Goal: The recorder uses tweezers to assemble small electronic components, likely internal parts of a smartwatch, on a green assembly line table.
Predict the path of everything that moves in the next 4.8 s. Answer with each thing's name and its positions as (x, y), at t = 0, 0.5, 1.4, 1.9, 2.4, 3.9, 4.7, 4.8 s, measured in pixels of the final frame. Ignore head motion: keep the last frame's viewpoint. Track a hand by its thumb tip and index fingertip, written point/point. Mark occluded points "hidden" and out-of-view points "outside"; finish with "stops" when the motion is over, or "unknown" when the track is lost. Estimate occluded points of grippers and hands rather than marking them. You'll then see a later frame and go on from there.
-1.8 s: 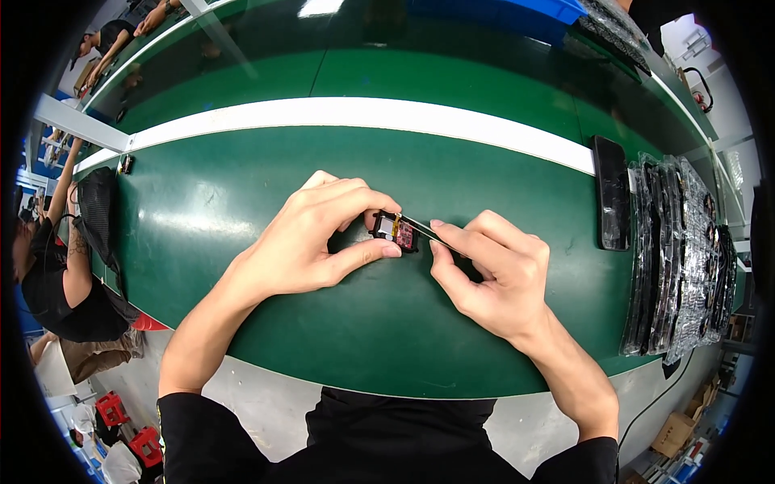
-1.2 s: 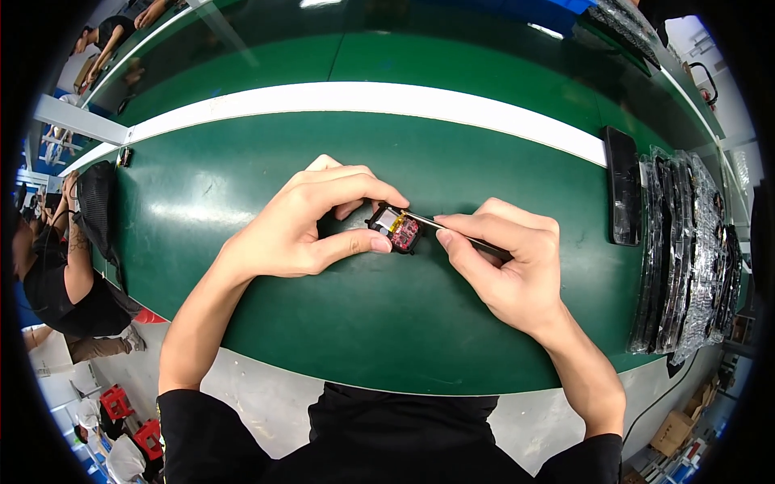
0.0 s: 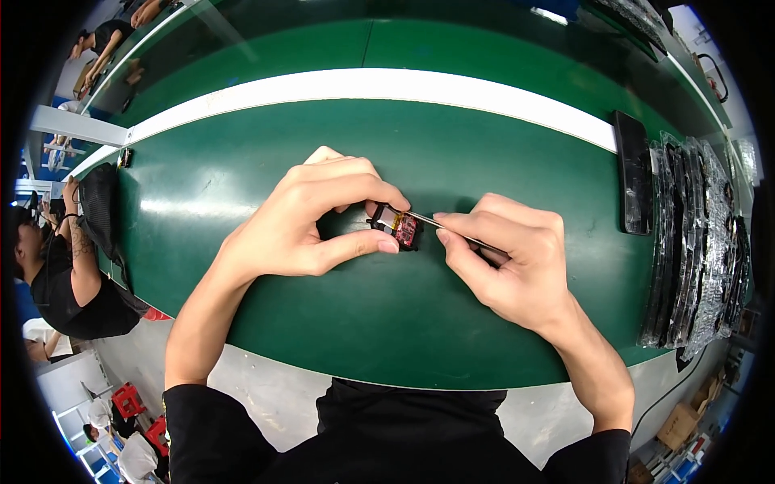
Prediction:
metal tweezers: (458, 235) (468, 218) (443, 230) (491, 250) (722, 334) (491, 178) (480, 176) (478, 176)
open black smartwatch body: (397, 226) (400, 223) (423, 243) (469, 256) (720, 321) hidden hidden hidden
open black smartwatch body: hidden (115, 97) (115, 97) (115, 97) (115, 97) (115, 97) (179, 47) (226, 22)
left hand: (386, 254)/(398, 209) (388, 253)/(407, 198) (390, 261)/(423, 202) (361, 245)/(382, 204) (366, 240)/(382, 203) (202, 66)/(185, 60) (219, 44)/(209, 41) (297, 41)/(287, 27)
right hand: (451, 236)/(443, 223) (460, 220)/(460, 211) (424, 263)/(441, 222) (465, 288)/(489, 236) (717, 317)/(724, 320) (483, 182)/(488, 161) (485, 173)/(489, 151) (498, 153)/(501, 141)

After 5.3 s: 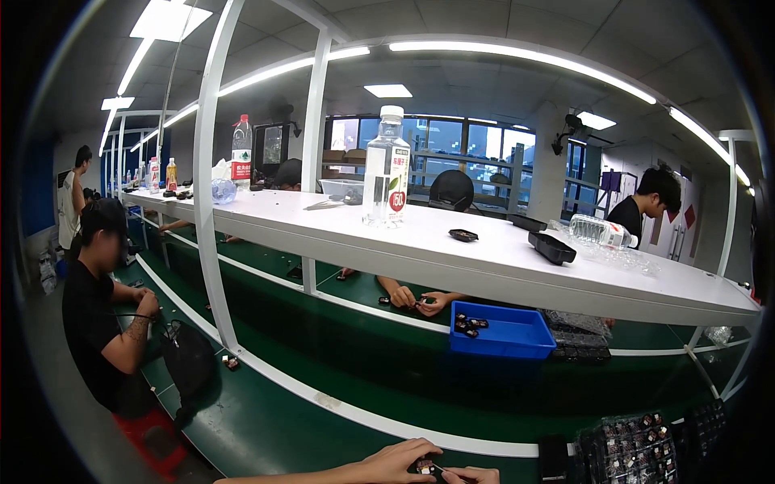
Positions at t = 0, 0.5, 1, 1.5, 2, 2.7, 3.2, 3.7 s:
open black smartwatch body: (425, 466) (420, 440) (427, 452) stops
left hand: (437, 478)/(439, 454) (422, 463)/(433, 436) (423, 476)/(426, 457) (422, 474)/(423, 458) (422, 475)/(422, 459) (421, 471)/(421, 456) (420, 472)/(420, 457) (413, 473)/(419, 458)

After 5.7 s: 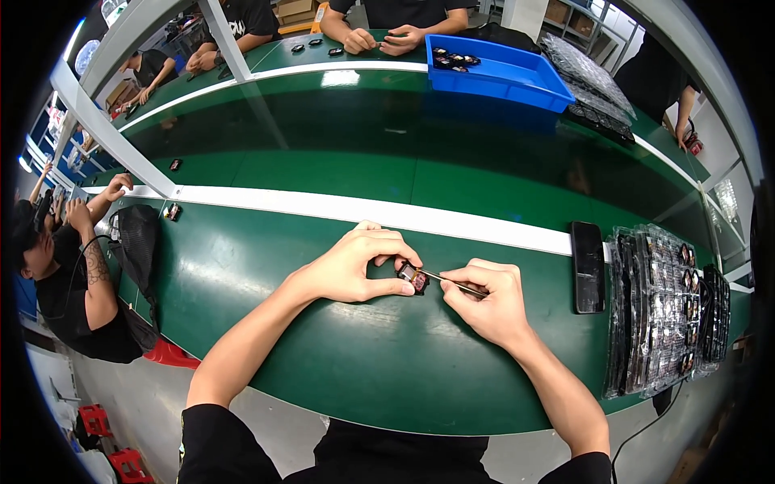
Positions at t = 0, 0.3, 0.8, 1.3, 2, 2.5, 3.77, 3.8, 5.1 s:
metal tweezers: (454, 283) (451, 284) (452, 283) (449, 287) (465, 268) (456, 273) (436, 279) (437, 277) (445, 275)
open black smartwatch body: (413, 278) (413, 277) (413, 277) (413, 278) (422, 275) (424, 273) (419, 285) (422, 287) (430, 283)
left hand: (412, 295)/(415, 272) (413, 295)/(415, 270) (414, 294)/(415, 271) (414, 295)/(415, 271) (421, 298)/(428, 263) (423, 296)/(423, 269) stops
right hand: (446, 284)/(445, 274) (445, 285)/(442, 276) (446, 287)/(442, 274) (445, 287)/(440, 277) (460, 270)/(460, 262) (451, 276)/(454, 266) (418, 303)/(432, 274) (420, 302)/(433, 274) (427, 296)/(439, 274)

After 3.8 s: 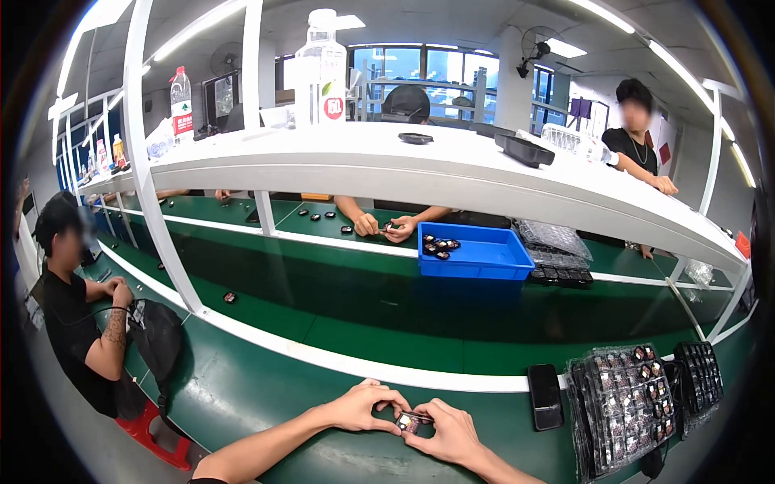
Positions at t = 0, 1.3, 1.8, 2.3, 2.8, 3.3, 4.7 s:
metal tweezers: (420, 416) (426, 414) (427, 415) (419, 414) (417, 415) (418, 416) (644, 345)
open black smartwatch body: (408, 423) (415, 420) (417, 421) (408, 422) (409, 426) (410, 427) (631, 352)
open black smartwatch body: (229, 296) (229, 296) (229, 296) (229, 296) (229, 296) (229, 296) (418, 422)
left hand: (399, 436)/(408, 412) (399, 431)/(411, 412) (404, 437)/(410, 415) (396, 436)/(403, 412) (394, 438)/(403, 414) (389, 423)/(402, 393) (384, 422)/(393, 400)
right hand: (406, 434)/(416, 415) (412, 429)/(421, 413) (412, 430)/(423, 414) (407, 435)/(417, 414) (409, 438)/(419, 417) (409, 438)/(419, 417) (628, 351)/(641, 354)

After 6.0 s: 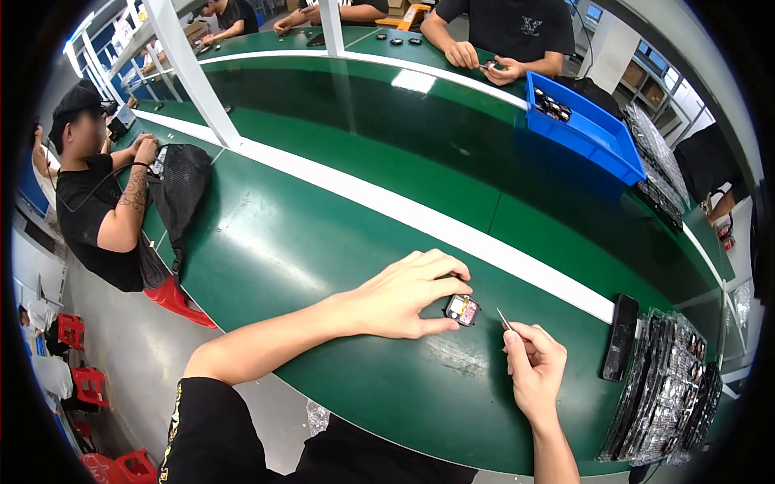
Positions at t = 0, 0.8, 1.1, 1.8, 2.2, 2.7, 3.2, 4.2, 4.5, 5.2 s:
metal tweezers: (512, 332) (499, 345) (498, 343) (497, 343) (489, 338) (499, 350) (497, 352) (494, 354) (506, 332) (484, 339)
open black smartwatch body: (461, 310) (470, 323) (474, 324) (476, 324) (474, 324) (468, 330) (468, 332) (471, 334) (471, 327) (460, 367)
left hand: (452, 328)/(469, 292) (452, 347)/(475, 316) (453, 347)/(475, 316) (452, 346)/(467, 316) (452, 346)/(466, 317) (440, 351)/(464, 320) (445, 355)/(465, 326) (442, 352)/(462, 326) (441, 350)/(467, 318) (446, 364)/(478, 321)
right hand: (506, 336)/(503, 328) (495, 344)/(494, 339) (494, 343)/(492, 339) (495, 345)/(496, 331) (491, 344)/(492, 332) (493, 348)/(492, 337) (490, 351)/(487, 340) (488, 354)/(488, 343) (502, 339)/(508, 325) (469, 356)/(478, 331)

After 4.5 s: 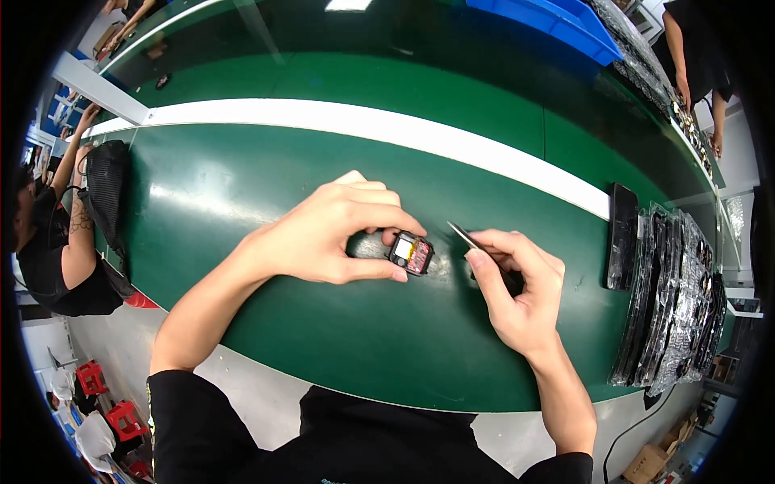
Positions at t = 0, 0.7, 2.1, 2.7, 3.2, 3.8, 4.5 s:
metal tweezers: (475, 247) (450, 258) (715, 292) (724, 284) (528, 239) (492, 257) (480, 268)
open black smartwatch body: (411, 253) (436, 268) (709, 285) hidden hidden hidden hidden
open black smartwatch body: (162, 81) (162, 81) hidden (305, 120) (454, 250) (445, 240) (442, 251)
left hand: (397, 280)/(421, 235) (411, 294)/(438, 236) (194, 75)/(191, 59) (301, 132)/(318, 106) (438, 266)/(467, 193) (429, 260)/(460, 202) (421, 281)/(442, 233)
right hand: (471, 255)/(475, 237) (435, 281)/(439, 249) (697, 289)/(713, 286) (724, 273)/(719, 270) (513, 237)/(512, 217) (477, 259)/(478, 240) (469, 265)/(467, 253)

